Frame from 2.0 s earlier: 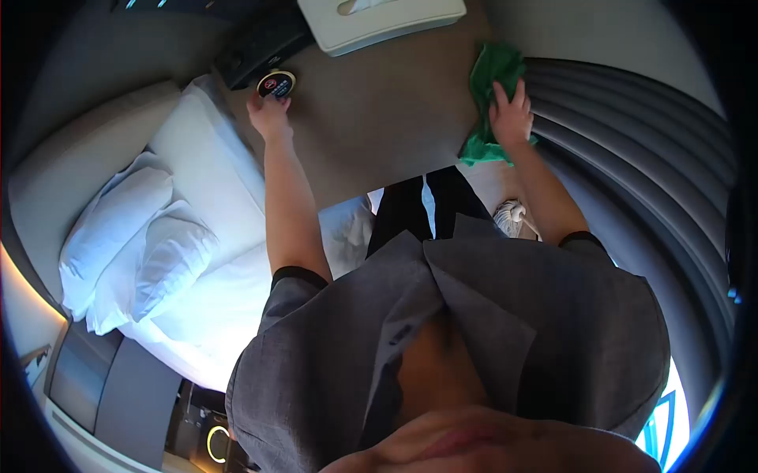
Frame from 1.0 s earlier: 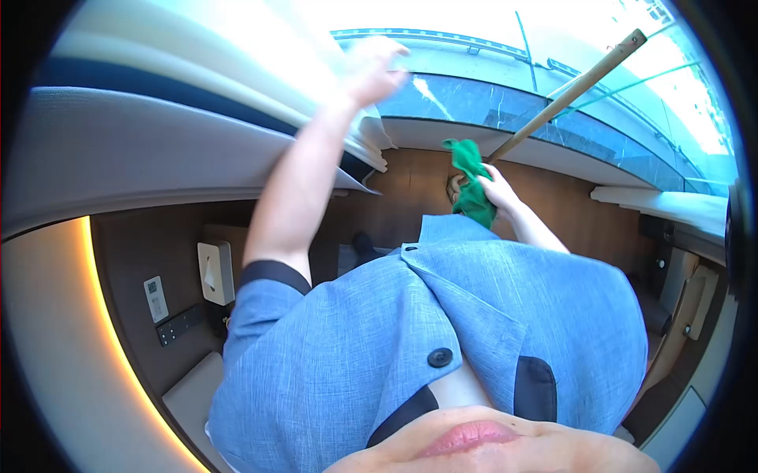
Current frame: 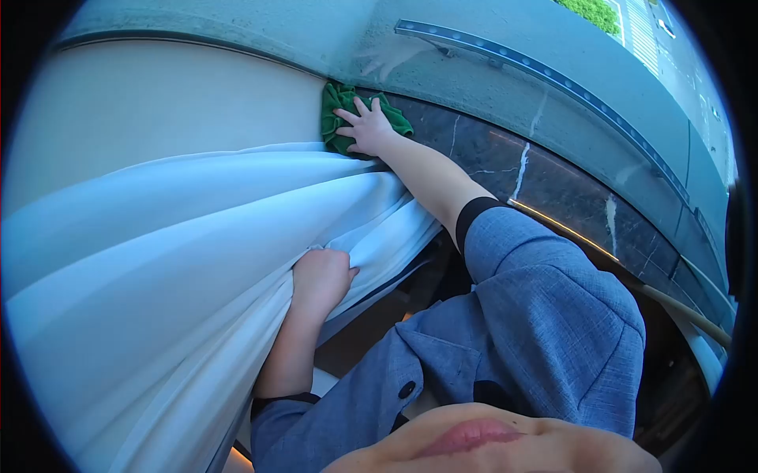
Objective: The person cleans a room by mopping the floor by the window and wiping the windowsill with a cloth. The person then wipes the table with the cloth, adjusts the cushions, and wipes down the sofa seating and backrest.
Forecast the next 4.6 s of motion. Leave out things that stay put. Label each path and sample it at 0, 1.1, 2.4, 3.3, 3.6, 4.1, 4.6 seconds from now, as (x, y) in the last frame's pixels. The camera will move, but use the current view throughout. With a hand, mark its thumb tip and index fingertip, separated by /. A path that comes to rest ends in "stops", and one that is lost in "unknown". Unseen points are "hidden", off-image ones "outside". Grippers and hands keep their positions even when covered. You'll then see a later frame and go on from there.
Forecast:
green cleaning cloth: (355, 118) (606, 333) (709, 329) stops
wooden-handled mop: (681, 310) (681, 310) (702, 317) (688, 372) (677, 365) (692, 379) hidden
white sheer curtain: (237, 260) (478, 454) hidden hidden outside outside outside
left hand: (355, 273)/(336, 271) (502, 337)/(481, 325) (713, 334)/(714, 326) outside (141, 245)/(130, 217) (382, 360)/(347, 338) (434, 447)/(429, 435)
right hand: (351, 149)/(342, 130) (633, 355)/(636, 340) (716, 335)/(718, 331) unknown

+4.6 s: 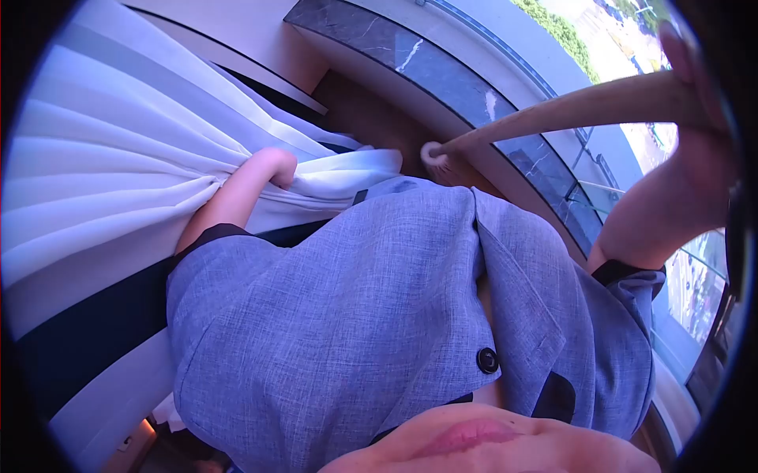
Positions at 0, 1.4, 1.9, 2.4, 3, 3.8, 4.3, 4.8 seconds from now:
wooden-handled mop: (557, 115) (576, 261) (553, 183) (502, 100) (441, 128) (448, 164) (440, 131) (540, 214)
white sheer curtain: (166, 171) (353, 77) stops
left hand: (281, 189)/(280, 179) (292, 185)/(292, 181) (321, 200)/(324, 198) (328, 218)/(331, 215) (442, 146)/(435, 133) (415, 148)/(402, 155) (372, 125)/(370, 121) (514, 210)/(507, 202)

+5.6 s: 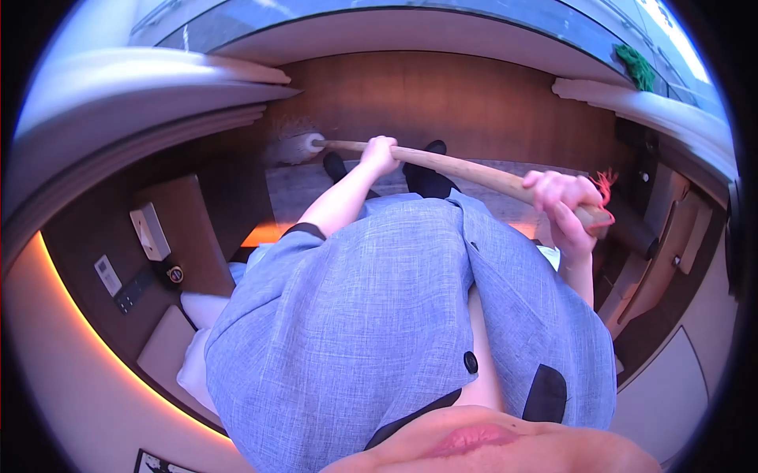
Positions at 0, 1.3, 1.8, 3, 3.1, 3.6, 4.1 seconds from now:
green cleaning cloth: (634, 66) (634, 66) (634, 66) (640, 76) (647, 85) (652, 99) (696, 135)
wooden-handled mop: (462, 169) (607, 7) outside outside outside hidden hidden
white sheer curtain: (154, 73) hidden hidden (685, 72) (685, 72) hidden hidden

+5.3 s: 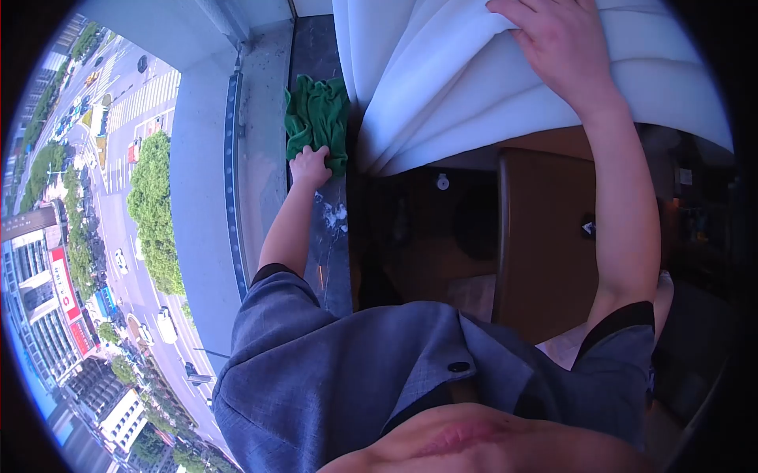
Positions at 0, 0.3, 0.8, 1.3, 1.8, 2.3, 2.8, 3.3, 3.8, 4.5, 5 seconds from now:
green cleaning cloth: (316, 122) (310, 268) (399, 313) (531, 139) outside outside (458, 50) (452, 173) (419, 161) (549, 188) (521, 288)
white sheer curtain: (474, 77) (416, 134) (131, 240) stops
left hand: (326, 172)/(324, 157) (324, 317)/(321, 309) (384, 322)/(389, 309) (535, 124)/(521, 100) outside outside (449, 51)/(447, 47) (447, 161)/(442, 162) (415, 152)/(417, 156) (500, 204)/(502, 204) (516, 266)/(514, 256)
right hand: (519, 18)/(510, 12) (505, 189)/(492, 178) (491, 331)/(489, 312) (512, 190)/(520, 160) (483, 184)/(480, 162) (482, 179)/(478, 166) (475, 184)/(473, 167) (471, 187)/(465, 165) (476, 178)/(469, 160) (543, 212)/(560, 184) (503, 317)/(511, 301)

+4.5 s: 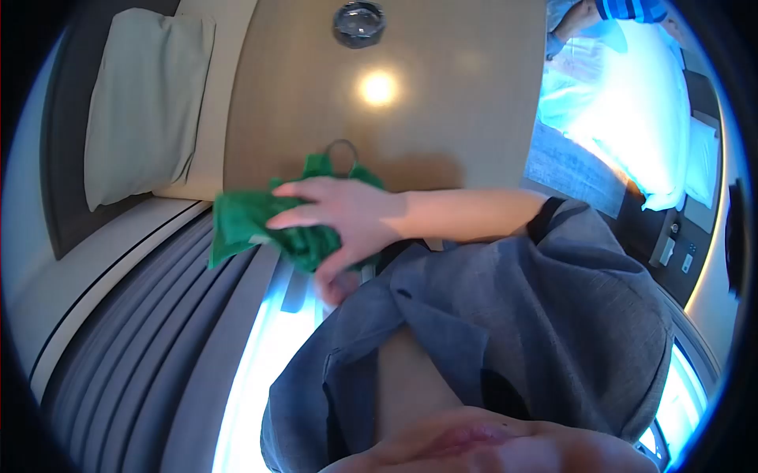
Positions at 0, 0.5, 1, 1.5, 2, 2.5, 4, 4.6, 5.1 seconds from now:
green cleaning cloth: (296, 222) (462, 167) (503, 28) outside (489, 146) outside outside outside (500, 31)
glass ashtray: (358, 24) (358, 24) (354, 22) (405, 107) (467, 246) (481, 218) (468, 200) stops
left hand: (322, 257)/(327, 232) (411, 219)/(401, 209) (356, 29)/(333, 45) (420, 122)/(414, 118) (476, 250)/(460, 245) (483, 220)/(473, 212) (475, 209)/(449, 209) stops
right hand: (325, 259)/(285, 225) (481, 212)/(465, 201) (515, 66)/(500, 49) outside (540, 150)/(525, 163) outside outside outside (558, 61)/(540, 49)

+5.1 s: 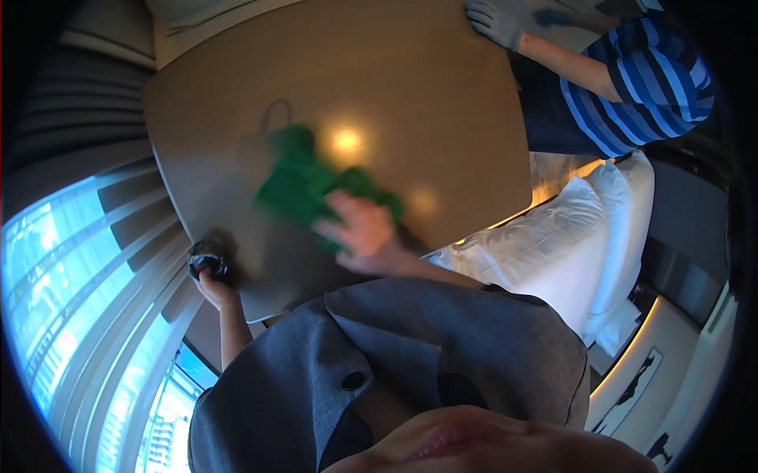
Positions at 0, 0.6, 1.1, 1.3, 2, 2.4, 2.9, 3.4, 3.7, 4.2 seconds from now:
green cleaning cloth: (317, 187) (491, 47) (530, 45) (530, 106) (372, 303) (254, 314) (339, 220) (403, 117) (384, 153) (290, 99)
glass ashtray: (210, 260) (246, 213) (369, 100) (369, 95) (364, 100) (364, 100) (364, 100) hidden hidden hidden
left hand: (204, 270)/(200, 254) (237, 220)/(230, 208) (354, 97)/(347, 83) (357, 89)/(344, 79) (336, 306)/(345, 309) (260, 313)/(261, 306) (302, 281)/(303, 266) (244, 247)/(243, 240) (260, 239)/(261, 231) (250, 246)/(250, 238)
right hand: (344, 250)/(329, 227) (446, 46)/(457, 29) (504, 34)/(513, 28) (528, 103)/(537, 93) (376, 310)/(376, 293) (297, 328)/(299, 321) (363, 213)/(361, 207) (402, 123)/(407, 106) (387, 157)/(380, 148) (321, 98)/(318, 82)

